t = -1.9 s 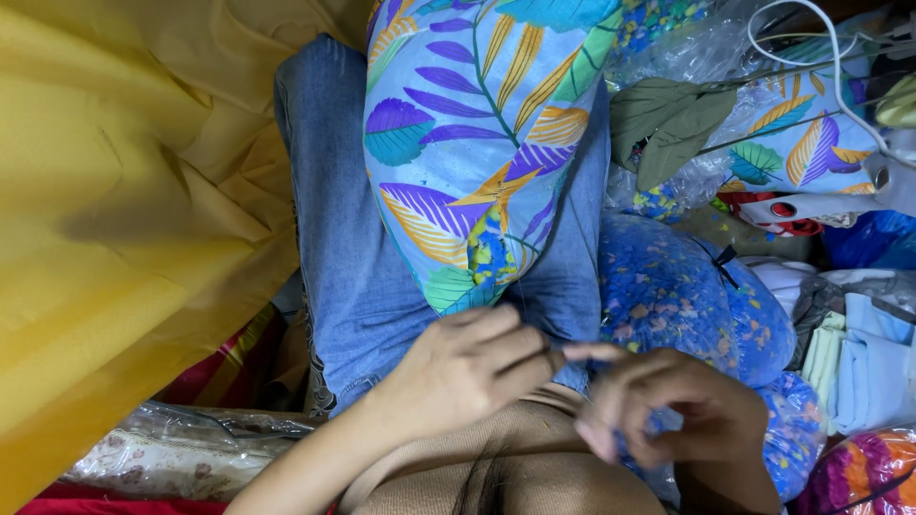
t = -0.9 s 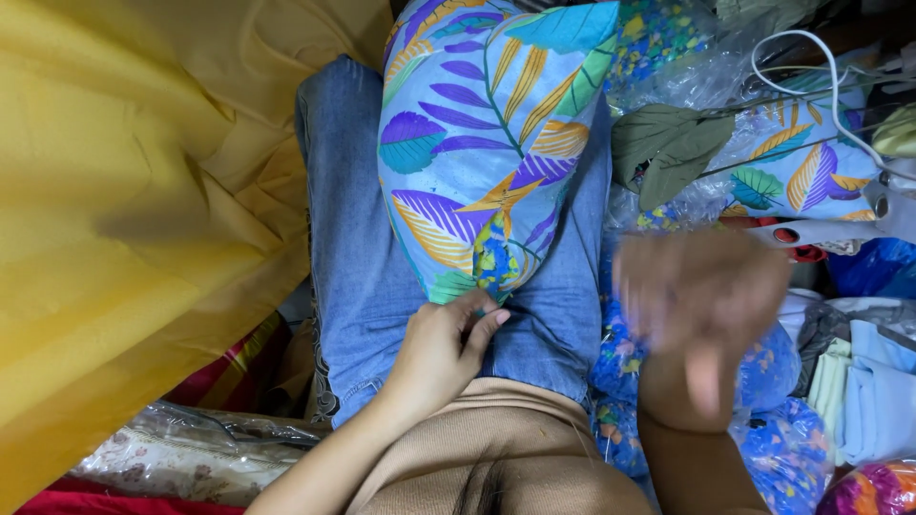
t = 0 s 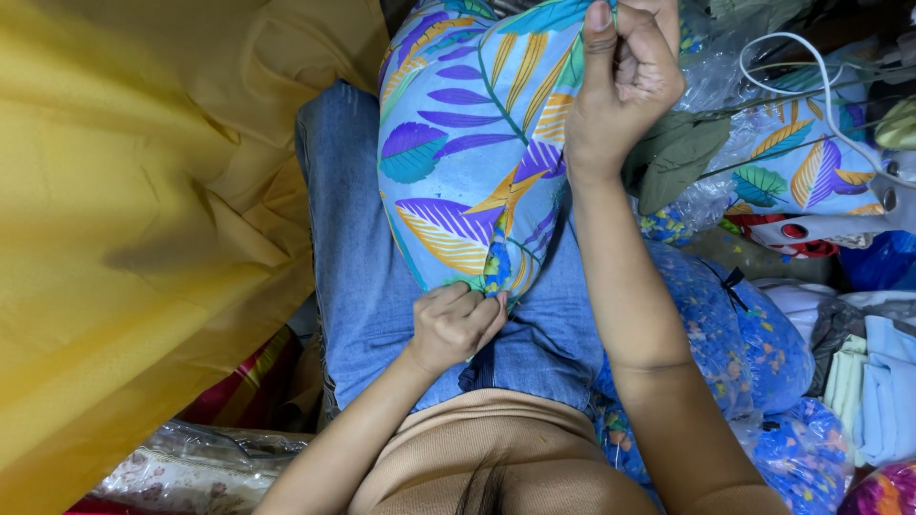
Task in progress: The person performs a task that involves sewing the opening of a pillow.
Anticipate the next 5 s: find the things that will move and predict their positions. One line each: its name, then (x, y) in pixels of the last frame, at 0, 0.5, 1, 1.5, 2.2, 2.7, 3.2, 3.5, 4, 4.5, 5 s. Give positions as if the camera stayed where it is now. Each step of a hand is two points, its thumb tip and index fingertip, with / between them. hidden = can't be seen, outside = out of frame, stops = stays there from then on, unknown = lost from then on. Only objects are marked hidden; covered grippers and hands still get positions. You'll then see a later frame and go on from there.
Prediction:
light blue leaf-print pillow: (481, 140) (478, 138) (472, 139) (472, 139) (472, 139) (472, 139) (465, 130) (470, 145) (471, 136) (455, 136) (444, 139)
sewing needle with thread: hidden hidden hidden hidden (498, 321) (532, 414) (521, 423) hidden hidden hidden (515, 420)
left hand: (505, 291)/(480, 319) (499, 300)/(477, 327) (496, 344)/(486, 348) (451, 313)/(463, 328) (505, 345)/(519, 346) (537, 446)/(539, 460) (524, 454)/(527, 469) (518, 445)/(524, 465) (518, 449)/(525, 465) (525, 457)/(530, 461) (523, 463)/(528, 466)
right hand: (603, 10)/(587, 36) (605, 4)/(586, 40) (613, 113)/(622, 109) (576, 370)/(554, 377) (580, 258)/(583, 250) (563, 234)/(558, 231) (463, 322)/(476, 250) (449, 282)/(468, 270) (486, 266)/(473, 264) (482, 275)/(482, 268) (479, 266)/(450, 249)

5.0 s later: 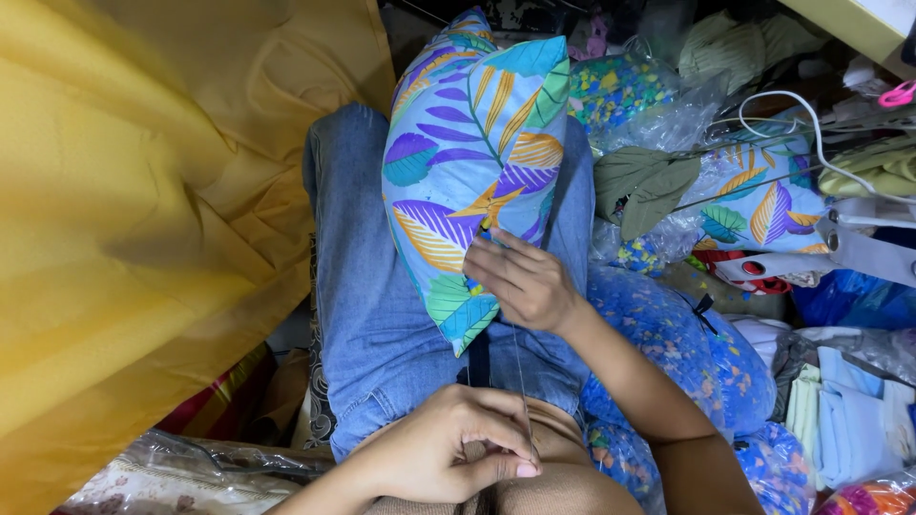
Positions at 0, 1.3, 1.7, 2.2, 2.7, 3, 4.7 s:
left hand: (537, 467)/(540, 472) (484, 354)/(502, 353) (473, 368)/(491, 366) (447, 351)/(462, 353) (487, 395)/(501, 394) (510, 355)/(511, 319) (411, 249)/(407, 263)
right hand: (489, 286)/(462, 269) (617, 386)/(616, 354) (578, 391)/(564, 396) (572, 362)/(560, 356) (749, 331)/(726, 313) (652, 211)/(648, 200) (822, 331)/(802, 322)

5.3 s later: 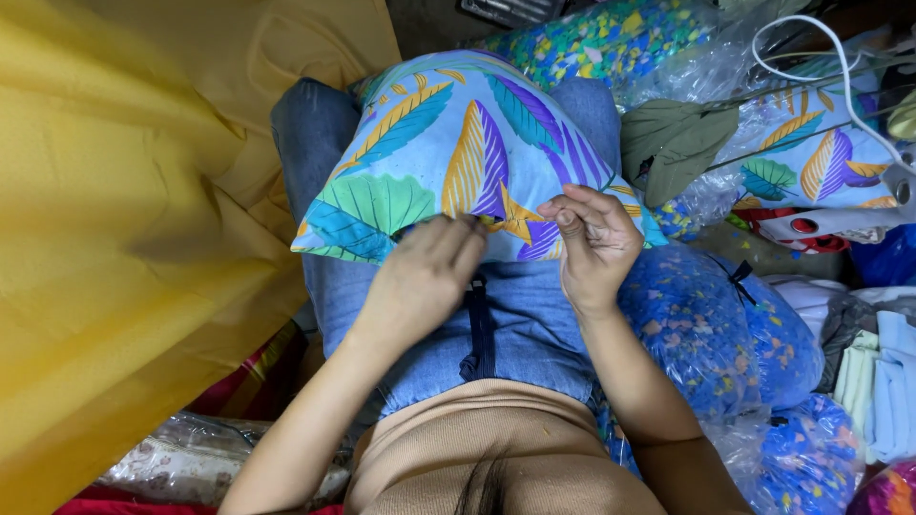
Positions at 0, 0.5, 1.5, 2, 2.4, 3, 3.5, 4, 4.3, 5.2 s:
sewing needle with thread: (535, 209) (535, 205) (517, 207) (516, 206) (515, 205) (512, 208) (505, 211) (502, 222) (490, 221) hidden
left hand: (468, 245)/(480, 237) (477, 239)/(467, 206) (487, 204)/(468, 242) (487, 204)/(468, 242) (486, 204)/(467, 241) (490, 201)/(472, 240) (504, 198)/(482, 229) (501, 196)/(481, 223) (503, 202)/(486, 223) (488, 208)/(482, 240)
right hand: (558, 209)/(565, 189) (551, 199)/(544, 200) (540, 201)/(525, 202) (540, 201)/(524, 200) (535, 199)/(521, 198) (532, 196)/(522, 202) (516, 202)/(511, 205) (519, 215)/(518, 223) (495, 213)/(498, 215) (848, 309)/(836, 325)

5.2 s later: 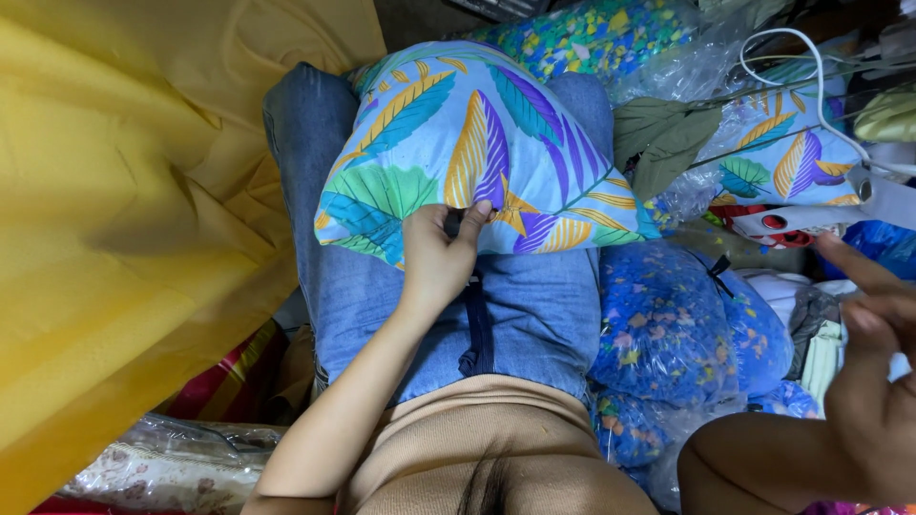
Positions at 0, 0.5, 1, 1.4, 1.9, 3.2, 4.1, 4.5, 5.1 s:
light blue leaf-print pillow: (475, 152) (479, 149) (479, 147) (474, 153) (476, 158) (487, 165) (485, 165) (488, 167) (493, 169)
sewing needle with thread: hidden hidden hidden (506, 217) (546, 234) hidden hidden hidden (754, 291)
left hand: (488, 203)/(481, 235) (488, 199)/(481, 236) (482, 190)/(479, 224) (473, 194)/(481, 221) (491, 239)/(486, 236) (507, 244)/(487, 257) (474, 243)/(461, 264) (473, 238)/(458, 259) (482, 234)/(453, 259)

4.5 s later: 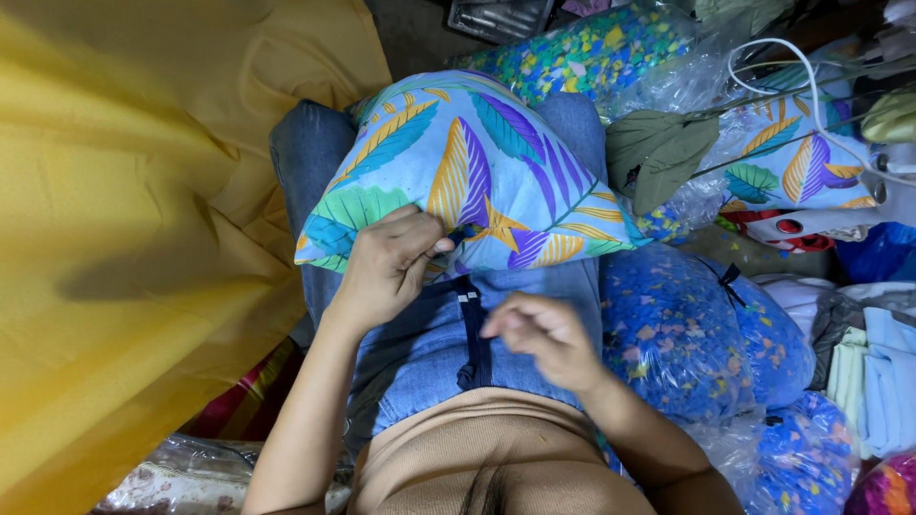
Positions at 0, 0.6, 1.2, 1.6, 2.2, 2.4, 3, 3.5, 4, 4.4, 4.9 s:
sewing needle with thread: hidden (741, 284) (620, 244) (534, 227) (512, 234) (511, 233) (504, 229) (501, 228) (495, 232) (497, 237) (473, 255)
left hand: (450, 240)/(437, 261) (450, 235)/(427, 260) (472, 290)/(487, 272) (481, 258)/(479, 239) (479, 236)/(480, 234) (478, 234)/(479, 230) (478, 231)/(478, 229) (475, 227)/(479, 230) (480, 227)/(486, 230) (478, 235)/(489, 237) (451, 245)/(484, 250)
right hand: (513, 312)/(489, 317) (749, 281)/(759, 288) (648, 265)/(652, 260) (546, 234)/(544, 226) (524, 235)/(521, 234) (525, 234)/(520, 235) (519, 231)/(510, 231) (521, 221)/(513, 225) (508, 223)/(504, 227) (513, 232)/(502, 240) (475, 274)/(465, 278)

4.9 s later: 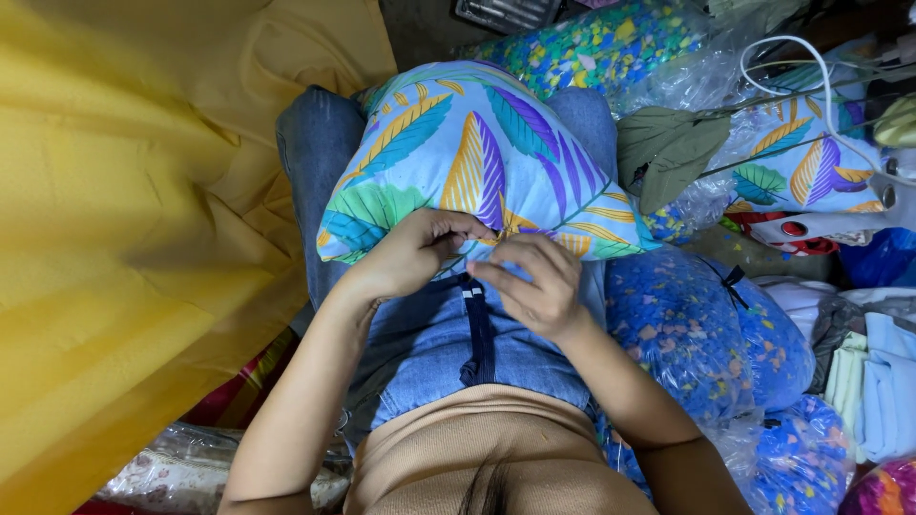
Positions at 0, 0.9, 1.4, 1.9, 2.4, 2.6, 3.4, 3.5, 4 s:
left hand: (460, 235)/(494, 241) (479, 242)/(487, 231) (495, 242)/(490, 254) (496, 245)/(493, 249) (483, 256)/(475, 275) (479, 251)/(474, 268) (443, 264)/(454, 269) (441, 264)/(453, 267) (473, 274)/(479, 272)
right hand: (486, 264)/(475, 268) (842, 292)/(831, 297) (658, 235)/(670, 212) (631, 240)/(640, 236) (654, 228)/(655, 228) (655, 228)/(655, 229) (649, 230)/(652, 234) (650, 230)/(652, 234) (648, 237)/(673, 229)

